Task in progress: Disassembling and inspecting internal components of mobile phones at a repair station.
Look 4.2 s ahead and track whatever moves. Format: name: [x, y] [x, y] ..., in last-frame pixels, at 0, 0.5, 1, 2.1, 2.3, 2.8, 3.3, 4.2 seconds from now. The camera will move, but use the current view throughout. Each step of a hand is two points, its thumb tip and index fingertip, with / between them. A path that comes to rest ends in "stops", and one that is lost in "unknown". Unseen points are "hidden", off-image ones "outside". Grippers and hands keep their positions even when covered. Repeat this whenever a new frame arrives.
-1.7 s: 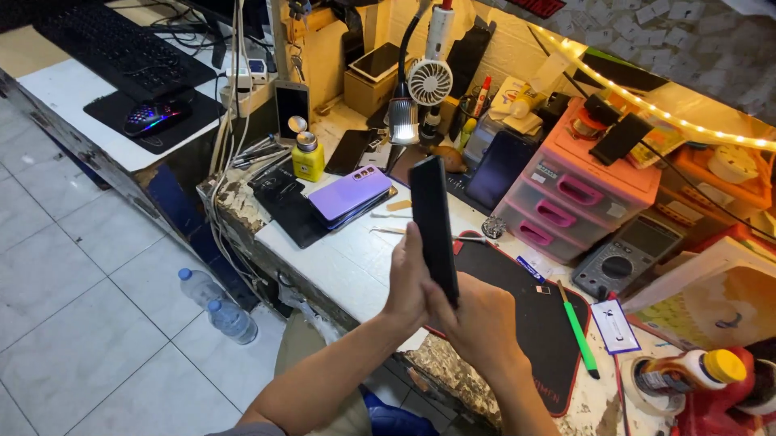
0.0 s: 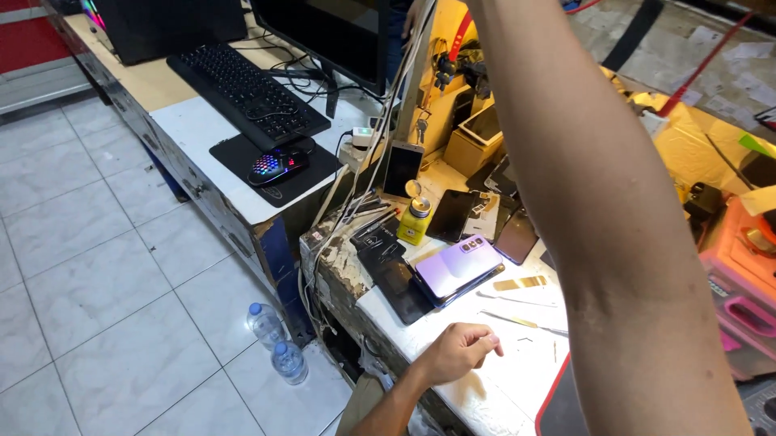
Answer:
purple smartphone with cracked screen: [458, 265] [458, 265] [458, 265] [480, 264] [494, 270] [553, 365] [562, 363] [533, 343]
left hand: [497, 338]/[498, 360] [497, 339]/[497, 361] [489, 337]/[490, 362] [490, 293]/[476, 252] [501, 277]/[497, 270] [537, 368]/[555, 356] [550, 376]/[565, 349] [532, 340]/[552, 359]

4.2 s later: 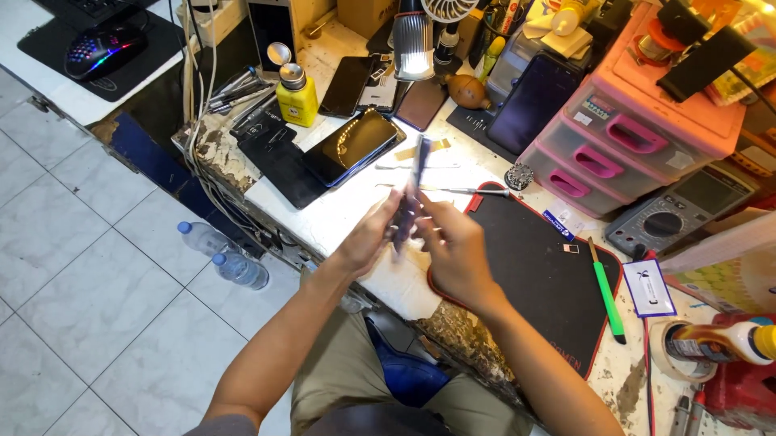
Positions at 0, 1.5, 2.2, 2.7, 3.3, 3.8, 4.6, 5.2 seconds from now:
purple smartphone with cracked screen: [411, 197] [358, 235] [366, 207] [354, 210] stops
silver metal screwdriver: [449, 190] [442, 189] [474, 162] [480, 166] stops
tiny thin phone button strip: hidden hidden [451, 211] [456, 205] [463, 197] hidden hidden hidden
left hand: [394, 191]/[419, 206] [363, 263]/[354, 215] [380, 232]/[358, 191] [409, 209]/[407, 201] [439, 191]/[431, 192] [517, 231]/[513, 233] [525, 307]/[535, 283] [514, 309]/[525, 289]
right hand: [419, 218]/[417, 193] [437, 193]/[432, 189] [456, 156]/[458, 153] [456, 202]/[452, 199] [473, 201]/[475, 200] [507, 232]/[507, 219] [538, 224]/[546, 217] [550, 219]/[554, 212]

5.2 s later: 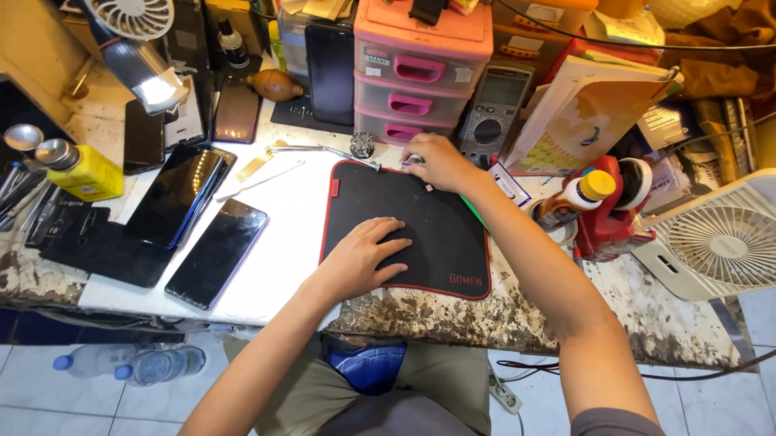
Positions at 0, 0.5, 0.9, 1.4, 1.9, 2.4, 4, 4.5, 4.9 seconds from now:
small SIM card tray: [429, 187] [428, 189] [426, 191] [423, 195] outside hidden hidden hidden hidden
left hand: [405, 268]/[407, 245] [405, 269]/[407, 251] [397, 264]/[403, 248] [388, 254]/[398, 239] [342, 236]/[350, 214] [339, 239]/[343, 209] unknown
right hand: [406, 170]/[405, 162] [431, 187]/[428, 176] [430, 191]/[425, 190] [426, 197]/[427, 201] outside unknown

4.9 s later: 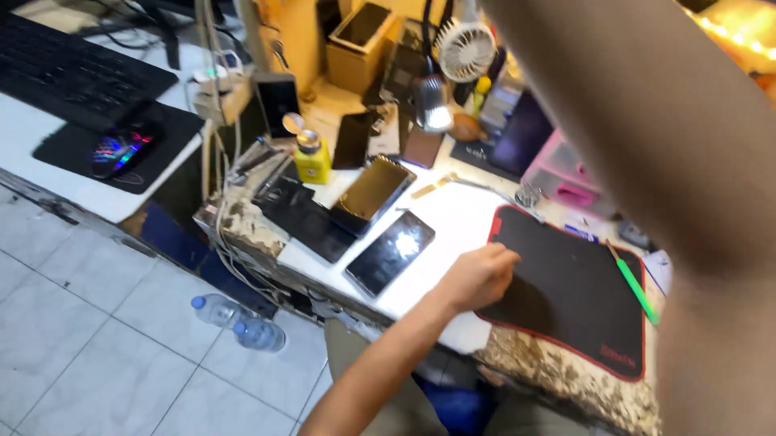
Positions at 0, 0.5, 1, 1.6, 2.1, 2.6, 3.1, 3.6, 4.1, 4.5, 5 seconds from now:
purple smartphone with cracked screen: [389, 253] [401, 246] [414, 253] [546, 236] [538, 219] [548, 234] [460, 250] [450, 256] [456, 230] stops
teal and pink gradient smartphone: [370, 194] [370, 194] [370, 194] [370, 194] [370, 194] [370, 194] [377, 186] [370, 182] [473, 234] [532, 207] [572, 210]
left hand: [508, 270]/[513, 265] [418, 258]/[417, 236] [429, 264]/[409, 231] [509, 224]/[532, 222] [497, 214]/[524, 209] [520, 236]/[529, 222] [399, 208]/[387, 181] [404, 205]/[384, 179] [469, 228]/[505, 234] [525, 211]/[564, 214] [474, 238]/[491, 244]

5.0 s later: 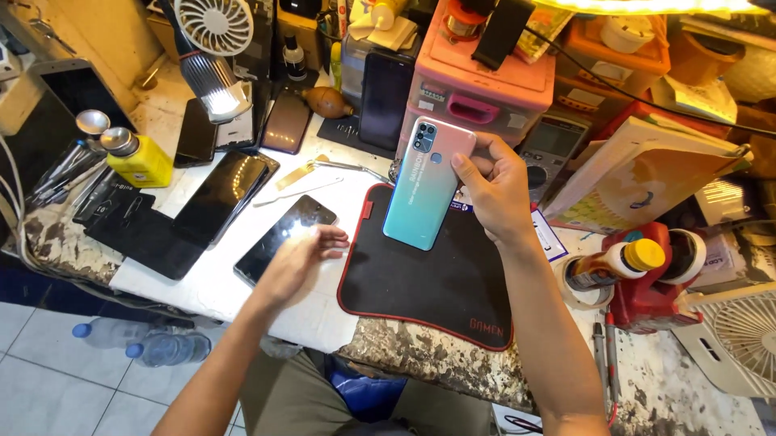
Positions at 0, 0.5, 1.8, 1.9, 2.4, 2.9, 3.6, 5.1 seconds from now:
teal and pink gradient smartphone: [428, 184] [412, 199] [387, 204] [389, 204] [375, 240] [391, 216] [390, 216] [397, 208]
left hand: [318, 230]/[345, 232] [341, 189]/[367, 197] [404, 220]/[381, 174] [404, 221]/[383, 177] [366, 179]/[375, 189] [363, 182]/[401, 187] [360, 185]/[406, 192] [400, 235]/[382, 155]
right hand: [453, 154]/[457, 132] [433, 166]/[431, 143] [386, 194]/[385, 186] [390, 191]/[386, 185] [390, 184]/[385, 192] [409, 171]/[403, 168] [399, 189]/[398, 162] [379, 241]/[384, 162]

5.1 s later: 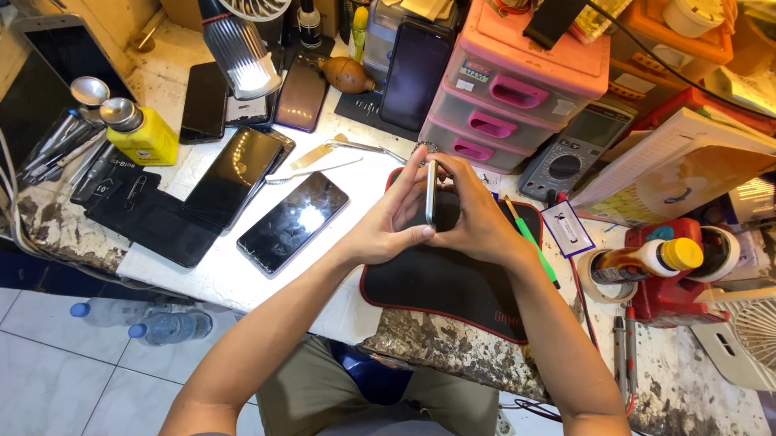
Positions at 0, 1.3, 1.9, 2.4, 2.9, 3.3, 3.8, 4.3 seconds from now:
teal and pink gradient smartphone: [432, 200] [423, 214] [415, 210] [414, 214] [409, 217] [411, 216] [404, 212] [411, 209]
left hand: [442, 233]/[424, 145] [397, 181]/[411, 149] [439, 251]/[420, 150] [438, 248]/[398, 163] [441, 239]/[398, 161] [436, 246]/[401, 158] stops
right hand: [416, 236]/[427, 152] [456, 204]/[453, 194] [473, 227]/[467, 220] [461, 237]/[473, 210] [449, 238]/[456, 226] [442, 237]/[451, 234] [455, 233]/[461, 231] [457, 235]/[473, 208]

